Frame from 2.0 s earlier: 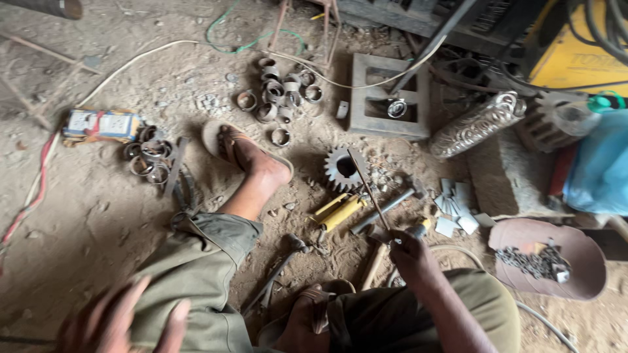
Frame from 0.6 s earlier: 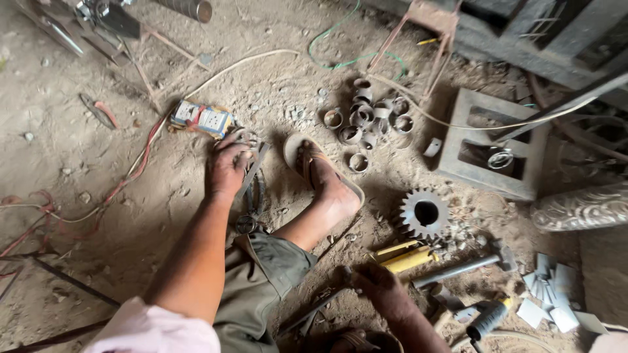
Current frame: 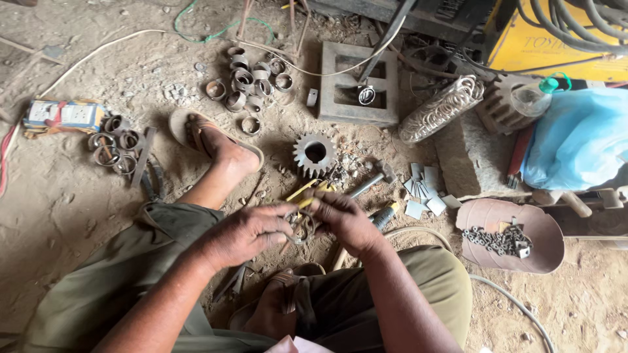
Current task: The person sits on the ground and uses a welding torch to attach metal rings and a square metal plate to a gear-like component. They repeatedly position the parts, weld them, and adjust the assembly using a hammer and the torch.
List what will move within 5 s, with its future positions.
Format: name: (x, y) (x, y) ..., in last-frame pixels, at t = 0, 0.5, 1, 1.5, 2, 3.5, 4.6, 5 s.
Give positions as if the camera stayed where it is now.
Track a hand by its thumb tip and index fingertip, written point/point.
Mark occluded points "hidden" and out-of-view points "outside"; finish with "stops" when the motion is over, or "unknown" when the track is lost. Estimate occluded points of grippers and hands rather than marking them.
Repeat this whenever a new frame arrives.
nested metal ring assembly: (299, 225) (315, 171) (320, 156) (319, 156) (320, 156) (318, 149) stops
yellow and black welding electrode holder: (384, 216) (384, 216) (384, 216) (384, 216) (384, 216) (400, 198) (344, 167) (341, 166)
left hand: (285, 241)/(290, 235) (301, 184)/(303, 171) (305, 160)/(307, 154) (303, 160)/(304, 155) (300, 161)/(299, 157) (309, 164)/(304, 142) (312, 162)/(306, 145) (314, 162)/(306, 145)
right hand: (314, 206)/(305, 198) (331, 168)/(328, 165) (331, 154)/(332, 154) (329, 154)/(330, 153) (341, 159)/(340, 159) (377, 207)/(389, 212) (321, 183)/(356, 160) (321, 181)/(353, 158)

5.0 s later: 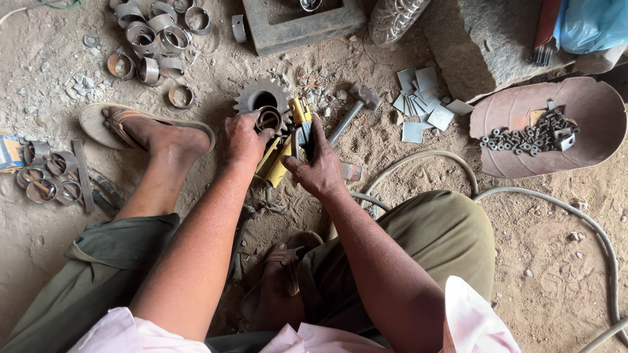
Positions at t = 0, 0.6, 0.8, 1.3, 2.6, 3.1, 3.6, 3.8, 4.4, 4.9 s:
nested metal ring assembly: (268, 120) (268, 119) (270, 118) (269, 118) (270, 118) (270, 118) (271, 118) (268, 120) (261, 152) (273, 167)
yellow and black welding electrode holder: (303, 132) (302, 132) (303, 132) (303, 130) (303, 129) (325, 115) (331, 118) (328, 119) (286, 149) (357, 120)
left hand: (273, 135)/(256, 115) (273, 134)/(259, 115) (273, 133)/(259, 114) (272, 136)/(260, 115) (274, 134)/(262, 115) (275, 135)/(259, 115) (274, 136)/(260, 115) (274, 136)/(261, 115) (213, 147)/(210, 133) (259, 178)/(263, 168)
right hand: (284, 161)/(318, 114) (284, 162)/(316, 118) (285, 160)/(318, 120) (288, 156)/(313, 116) (285, 158)/(314, 120) (301, 139)/(335, 107) (307, 137)/(341, 115) (313, 139)/(341, 117) (276, 167)/(293, 138) (346, 146)/(360, 124)

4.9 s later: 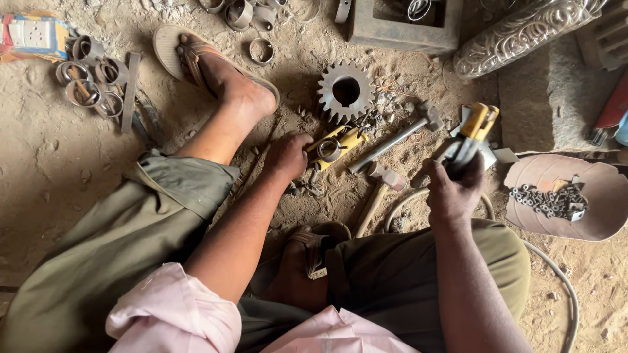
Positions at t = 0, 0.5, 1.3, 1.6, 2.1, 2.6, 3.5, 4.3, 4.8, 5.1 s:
nested metal ring assembly: (329, 150) (328, 147) (338, 143) (344, 158) (365, 111) (351, 97) (344, 95) stops
yellow and black welding electrode holder: (467, 143) (460, 135) (461, 134) (470, 134) (480, 139) (472, 137) (333, 136) (340, 133) stops
left hand: (301, 154)/(309, 146) (310, 153)/(310, 142) (322, 150)/(320, 147) (329, 161)/(328, 159) (326, 125)/(328, 116) (328, 113)/(328, 110) (245, 136)/(205, 108) (247, 133)/(208, 108) (247, 134)/(213, 101) (248, 135)/(209, 106)
right hand: (432, 161)/(454, 145) (424, 156)/(443, 146) (425, 156)/(447, 141) (432, 155)/(451, 142) (443, 157)/(460, 145) (435, 157)/(452, 144) (343, 160)/(339, 115) (345, 160)/(348, 113) stops

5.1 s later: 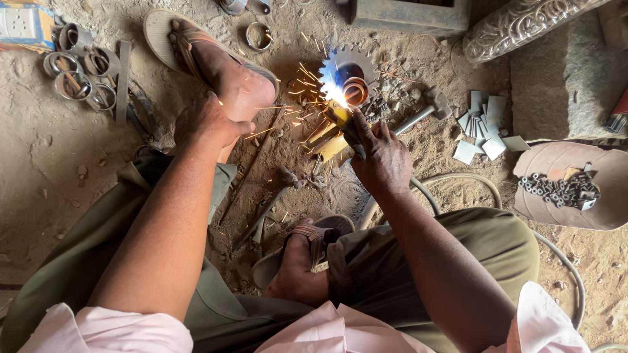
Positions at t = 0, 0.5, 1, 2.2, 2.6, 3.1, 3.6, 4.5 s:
yellow and black welding electrode holder: (350, 129) (341, 132) (348, 126) (348, 126) (348, 126) (343, 124) (338, 132) (416, 128)
right hand: (357, 157)/(357, 109) (350, 155)/(347, 112) (357, 156)/(359, 108) (357, 147)/(358, 108) (354, 151)/(358, 108) (349, 149)/(355, 106) (346, 159)/(346, 111) (398, 136)/(408, 135)

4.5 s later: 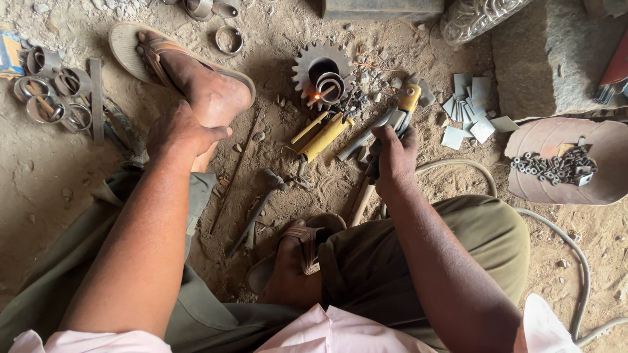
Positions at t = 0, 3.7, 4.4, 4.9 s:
yellow and black welding electrode holder: (398, 118) (443, 143) stops
left hand: (229, 135)/(187, 114) (300, 151)/(288, 119) (300, 249)/(302, 222) unknown

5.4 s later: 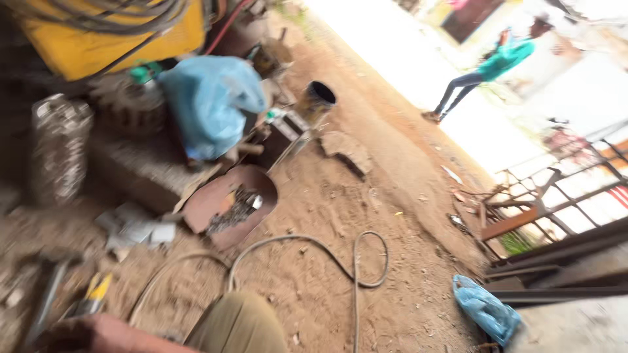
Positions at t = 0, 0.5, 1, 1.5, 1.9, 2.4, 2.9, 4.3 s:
yellow and black welding electrode holder: (90, 302) (90, 302) (90, 302) (90, 302) (90, 302) (90, 302) (102, 320) (127, 306)
left hand: (134, 343)/(124, 329) outside outside outside outside outside outside outside
right hand: (103, 328)/(98, 306) outside (5, 352)/(8, 350) outside/(7, 352) outside outside (88, 306)/(111, 291) (122, 312)/(154, 289)

